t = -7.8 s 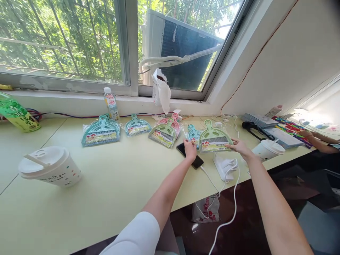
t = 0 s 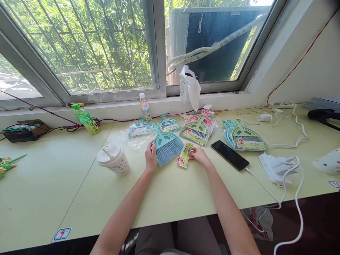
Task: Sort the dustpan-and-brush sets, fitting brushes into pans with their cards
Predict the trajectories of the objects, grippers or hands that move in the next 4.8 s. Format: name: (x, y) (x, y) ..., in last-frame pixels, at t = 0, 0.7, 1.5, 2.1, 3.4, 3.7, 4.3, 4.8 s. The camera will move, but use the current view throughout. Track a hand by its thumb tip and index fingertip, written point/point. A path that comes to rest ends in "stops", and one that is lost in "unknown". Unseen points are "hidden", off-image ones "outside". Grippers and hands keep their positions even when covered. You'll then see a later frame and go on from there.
light blue dustpan: (167, 145) (177, 153) (166, 154) (170, 157) (181, 167) (181, 161) (166, 146) (174, 151)
light blue hand brush: (167, 145) (178, 151) (194, 161) (191, 157) (181, 170) (180, 164) (166, 147) (173, 150)
yellow printed label card: (185, 155) hidden hidden (213, 176) (213, 176) (213, 176) (208, 174) (180, 158)
left hand: (154, 143)/(156, 140) (171, 157)/(173, 148) (153, 147)/(154, 149) (159, 151)/(160, 153) (168, 154)/(173, 151) (170, 149)/(178, 153) (161, 147)/(159, 142) (170, 151)/(169, 146)
right hand: (188, 152)/(186, 151) (179, 148)/(181, 148) (194, 151)/(198, 154) (189, 146)/(192, 148) (173, 158)/(177, 158) (176, 151)/(180, 153) (200, 159)/(201, 156) (185, 146)/(188, 147)

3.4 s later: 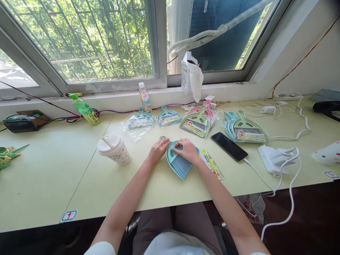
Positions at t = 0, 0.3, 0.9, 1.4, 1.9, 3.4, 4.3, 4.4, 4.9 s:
light blue dustpan: (180, 157) (180, 152) (165, 137) (173, 142) (173, 140) (175, 135) (173, 137) (173, 136) (176, 132)
light blue hand brush: (180, 160) (179, 154) (166, 138) (173, 141) (172, 139) (175, 134) (172, 136) (172, 135) (175, 131)
yellow printed label card: (212, 164) (212, 164) (206, 164) (179, 148) (176, 148) (180, 139) (177, 141) (177, 139) (179, 137)
clear plastic bag: (135, 127) (135, 127) (135, 127) (135, 127) (135, 127) (143, 130) (147, 124) (148, 122) (159, 116)
left hand: (167, 145)/(172, 142) (170, 140)/(177, 144) (160, 137)/(159, 133) (169, 142)/(168, 137) (172, 148)/(167, 136) (148, 141)/(154, 136) (152, 135)/(155, 131) (156, 135)/(158, 132) (145, 133)/(142, 131)
right hand: (173, 149)/(176, 149) (176, 142)/(179, 144) (199, 150)/(200, 147) (185, 137)/(188, 138) (184, 137)/(186, 140) (180, 142)/(182, 138) (178, 142)/(179, 139) (178, 141)/(180, 138) (181, 140)/(182, 136)

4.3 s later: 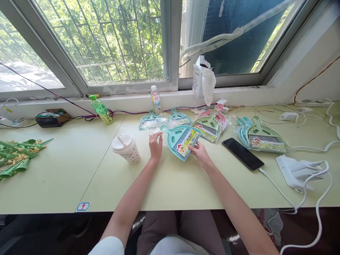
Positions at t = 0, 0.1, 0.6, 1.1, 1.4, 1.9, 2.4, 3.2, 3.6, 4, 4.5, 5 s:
light blue dustpan: (182, 140) (182, 138) (186, 134) (184, 135) (187, 134) (189, 133) (187, 134) (188, 134) (184, 137) (184, 138) (171, 147) (173, 148)
light blue hand brush: (182, 138) (182, 137) (185, 133) (184, 133) (187, 133) (188, 132) (187, 132) (188, 132) (184, 136) (183, 136) (171, 147) (173, 146)
yellow printed label card: (188, 143) (188, 142) (191, 139) (190, 140) (192, 139) (193, 139) (192, 139) (192, 139) (189, 142) (188, 143) (179, 150) (182, 149)
clear plastic bag: (158, 125) (160, 123) (169, 118) (175, 121) (180, 123) (182, 124) (181, 125) (182, 128) (178, 133) (178, 134) (165, 149) (167, 148)
left hand: (162, 136)/(165, 132) (165, 137)/(168, 133) (155, 134)/(152, 132) (171, 138)/(176, 135) (175, 139)/(182, 139) (179, 142)/(182, 139) (179, 142)/(181, 140) (180, 143)/(166, 136) (180, 146)/(182, 143) (184, 149)/(185, 146) (175, 146)/(178, 136) (177, 145)/(180, 139)
right hand: (188, 145)/(189, 141) (188, 144)/(190, 141) (191, 143)/(192, 139) (190, 143)/(191, 139) (192, 142)/(192, 140) (193, 142)/(194, 139) (191, 142)/(192, 139) (192, 142)/(193, 138) (187, 145)/(189, 141) (186, 145)/(188, 143) (178, 152)/(179, 147) (181, 151)/(181, 146)

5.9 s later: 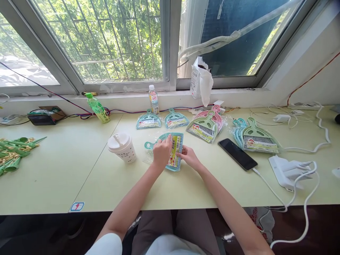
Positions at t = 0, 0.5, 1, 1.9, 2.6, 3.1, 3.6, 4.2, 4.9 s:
light blue dustpan: (167, 150) (167, 150) (166, 151) (186, 134) (188, 134) (185, 134) (162, 153) (183, 136) (175, 134)
light blue hand brush: (167, 149) (168, 149) (167, 150) (185, 133) (187, 133) (185, 133) (162, 153) (182, 135) (175, 133)
yellow printed label card: (175, 152) (174, 152) (175, 152) (191, 139) (191, 139) (189, 139) (171, 155) (186, 142) (178, 138)
clear plastic bag: (162, 150) (162, 150) (162, 151) (184, 134) (188, 136) (186, 137) (164, 154) (184, 139) (177, 137)
left hand: (170, 142)/(170, 135) (170, 140)/(168, 144) (170, 144)/(173, 140) (178, 149)/(182, 144) (182, 145)/(184, 143) (174, 140)/(181, 139) unknown
right hand: (175, 154)/(175, 150) (174, 154)/(174, 150) (174, 155)/(175, 150) (188, 142)/(190, 140) (190, 142)/(192, 140) (188, 143)/(190, 140) (174, 158)/(171, 152) (186, 144)/(188, 142) (194, 139)/(192, 139)

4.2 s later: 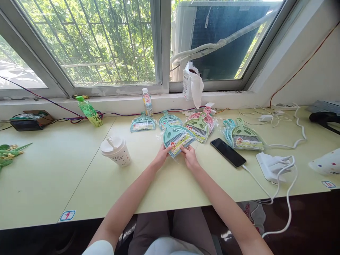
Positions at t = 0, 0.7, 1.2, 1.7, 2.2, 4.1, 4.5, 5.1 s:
light blue dustpan: (177, 137) (169, 136) (172, 138) (172, 140) (177, 136) (248, 134) stops
light blue hand brush: (176, 137) (169, 134) (171, 137) (172, 138) (177, 134) (248, 133) stops
yellow printed label card: (180, 143) (172, 139) (174, 143) (174, 145) (177, 141) (249, 140) stops
clear plastic bag: (178, 140) (171, 139) (173, 140) (173, 142) (177, 138) (249, 137) stops
left hand: (173, 145)/(172, 141) (163, 143)/(163, 138) (164, 145)/(166, 144) (166, 147)/(166, 142) (168, 146)/(167, 140) (171, 146)/(173, 148) stops
right hand: (180, 145)/(182, 143) (188, 140)/(186, 140) (188, 140)/(188, 141) (185, 143)/(185, 139) (186, 144)/(188, 140) (260, 144)/(266, 143) (250, 128)/(253, 126) (204, 133)/(205, 135)

